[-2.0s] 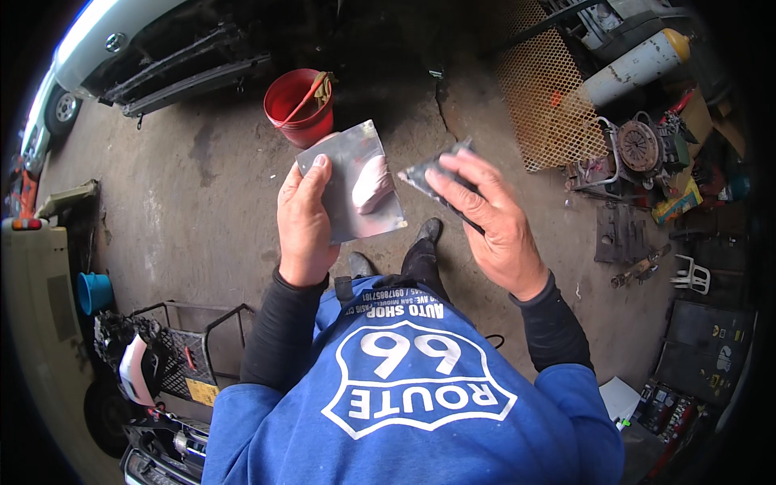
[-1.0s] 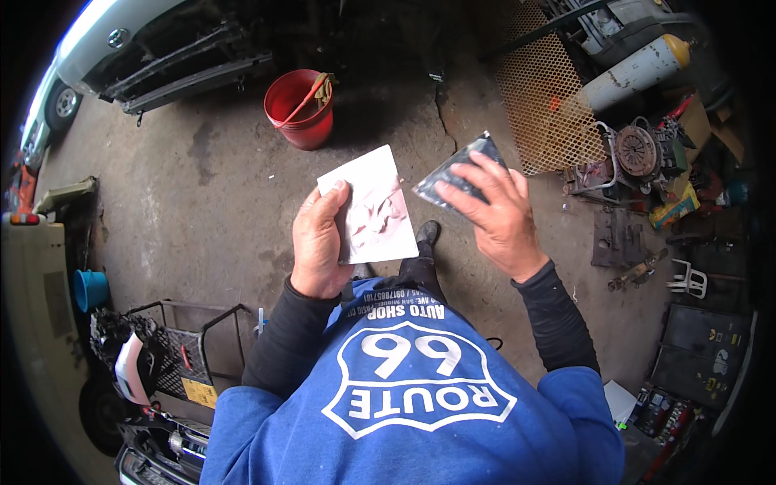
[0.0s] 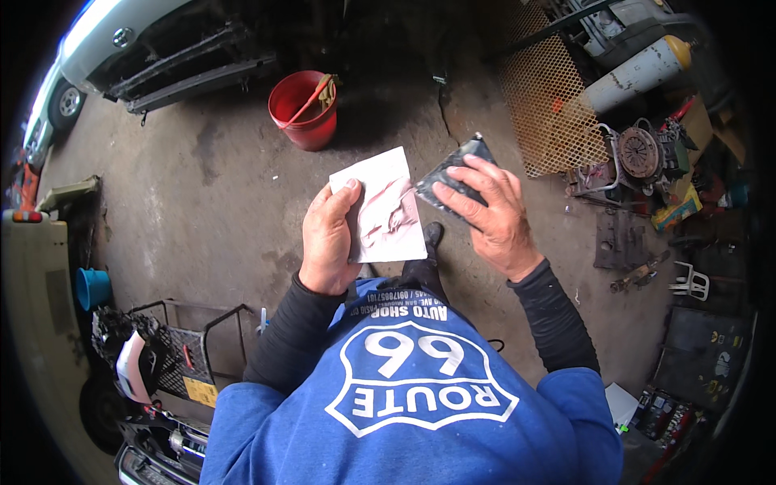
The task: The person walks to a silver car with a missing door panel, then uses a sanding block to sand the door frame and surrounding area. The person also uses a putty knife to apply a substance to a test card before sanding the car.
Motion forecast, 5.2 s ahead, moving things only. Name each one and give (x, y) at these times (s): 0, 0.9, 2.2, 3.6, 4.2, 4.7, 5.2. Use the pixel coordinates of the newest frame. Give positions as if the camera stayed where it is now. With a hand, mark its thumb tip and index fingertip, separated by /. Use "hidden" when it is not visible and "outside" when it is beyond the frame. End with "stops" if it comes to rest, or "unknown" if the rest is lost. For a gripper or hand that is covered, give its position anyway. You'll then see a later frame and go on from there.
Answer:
light metal filler mixing plate: (378, 207) (350, 111) outside outside outside outside outside
dark metal putty spreader: (462, 179) (457, 122) outside outside outside outside outside
left hand: (351, 182)/(369, 173) (319, 101)/(334, 86) outside outside outside outside outside
right hand: (471, 209)/(438, 191) (465, 151)/(440, 117) outside (407, 54)/(406, 63) (436, 29)/(443, 31) outside outside

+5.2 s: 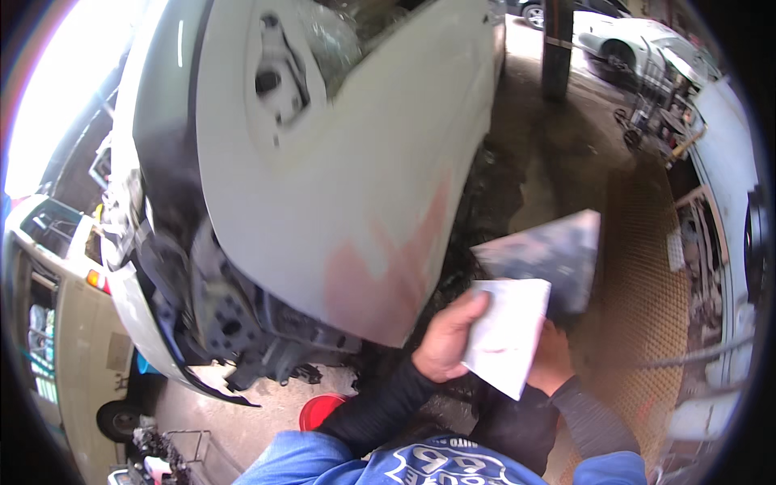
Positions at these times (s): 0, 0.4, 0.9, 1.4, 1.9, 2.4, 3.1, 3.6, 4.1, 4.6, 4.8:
light metal filler mixing plate: (506, 332) outside (47, 114) hidden hidden (23, 207) (32, 197) (26, 185) (110, 10) hidden hidden
dark metal putty spreader: (548, 258) outside (136, 44) (113, 71) (96, 119) (93, 119) (98, 115) (93, 107) outside hidden hidden
left hand: (473, 297)/(510, 298) outside (44, 116)/(76, 83) unknown
right hand: (513, 353)/(521, 341) (514, 367)/(523, 346) outside outside outside outside outside outside outside unknown

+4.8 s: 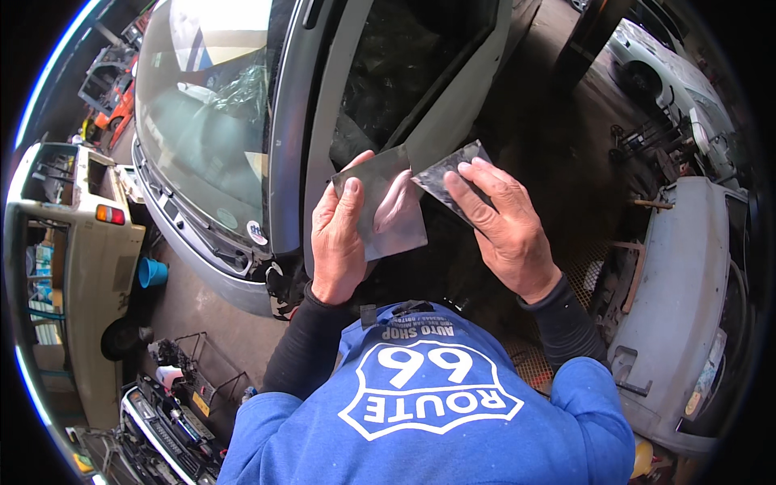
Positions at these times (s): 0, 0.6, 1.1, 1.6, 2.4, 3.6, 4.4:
light metal filler mixing plate: (382, 204) (411, 222) (434, 187) (414, 179) (421, 182) (356, 241) (385, 241)
dark metal putty spreader: (458, 182) (473, 207) (477, 197) (534, 202) (509, 219) (448, 98) (377, 21)
left hand: (351, 178)/(372, 159) (383, 191)/(406, 187) (417, 160)/(445, 146) (371, 138)/(404, 141) (386, 152)/(405, 147) (324, 227)/(338, 215) (354, 230)/(364, 219)
right hand: (477, 212)/(445, 182) (482, 233)/(456, 213) (491, 228)/(450, 204) (527, 235)/(533, 186) (548, 214)/(536, 189) (498, 94)/(449, 83) (386, 55)/(366, 32)

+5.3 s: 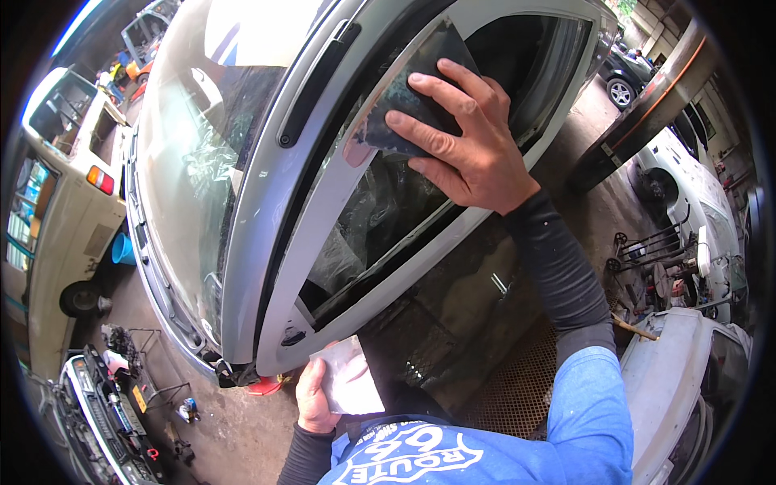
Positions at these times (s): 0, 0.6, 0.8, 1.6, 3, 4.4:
light metal filler mixing plate: hidden hidden (340, 376) (330, 384) (312, 403) (289, 398)
dark metal putty spreader: (415, 97) (440, 71) (442, 75) (420, 146) (353, 204) (380, 278)
right hand: (417, 162)/(393, 127) (432, 132)/(409, 94) (438, 135)/(416, 99) (414, 207)/(387, 181) (359, 251)/(329, 245) (380, 323)/(362, 296)

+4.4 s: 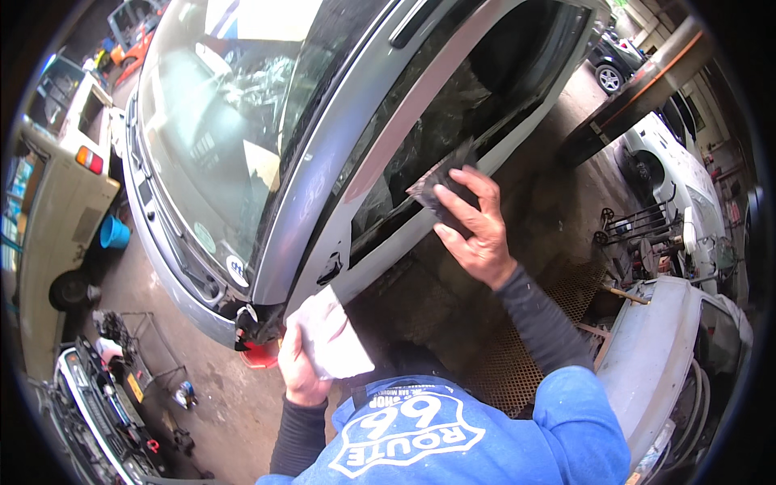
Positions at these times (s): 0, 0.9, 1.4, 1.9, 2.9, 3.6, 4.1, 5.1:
light metal filler mixing plate: (330, 336) (431, 286) (354, 298) (345, 338) (343, 337) (334, 345) (327, 353) (393, 271)
dark metal putty spreader: (445, 182) (478, 279) (469, 213) (434, 98) (415, 142) (399, 184) (386, 187) (515, 229)
left hand: (291, 321)/(312, 301) (416, 272)/(438, 231) (315, 275)/(340, 251) (317, 326)/(330, 309) (312, 325)/(327, 309) (303, 334)/(320, 317) (296, 343)/(312, 326) (358, 243)/(380, 225)
right hand: (440, 230)/(432, 196) (472, 335)/(466, 293) (469, 257)/(472, 215) (428, 150)/(414, 121) (410, 187)/(392, 169) (395, 225)/(376, 216) (387, 226)/(363, 223) (509, 284)/(500, 253)

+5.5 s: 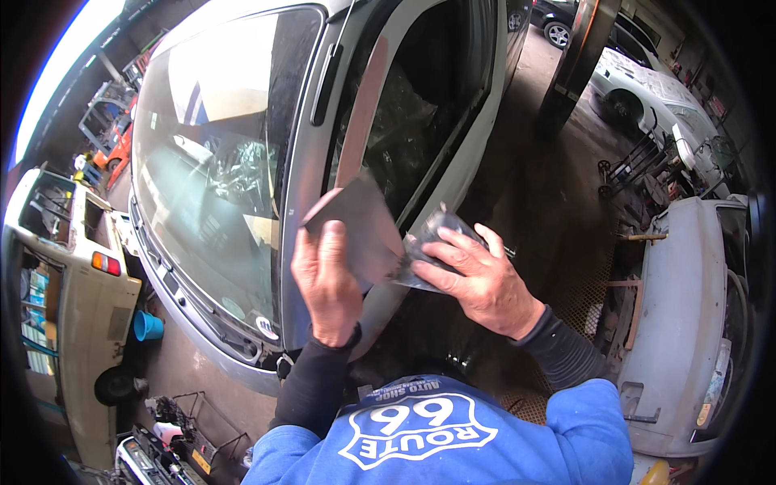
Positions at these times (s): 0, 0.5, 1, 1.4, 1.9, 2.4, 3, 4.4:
light metal filler mixing plate: (358, 230) (392, 221) (293, 156) (323, 258) (337, 271) (344, 270) (345, 271) (319, 308)
dark metal putty spreader: (436, 249) (457, 188) (420, 139) (398, 40) (392, 30) (397, 25) (405, 39) (374, 139)
left hand: (330, 224)/(333, 195) (364, 203)/(377, 193) (269, 162)/(272, 143) (291, 252)/(297, 233) (309, 263)/(316, 246) (317, 263)/(323, 245) (318, 264)/(324, 244) (285, 305)/(289, 286)
right hand: (455, 274)/(423, 259) (477, 211)/(452, 187) (452, 169)/(427, 138) (419, 69)/(402, 35) (414, 67)/(394, 27) (414, 63)/(401, 22) (418, 66)/(399, 22) (366, 178)/(346, 143)

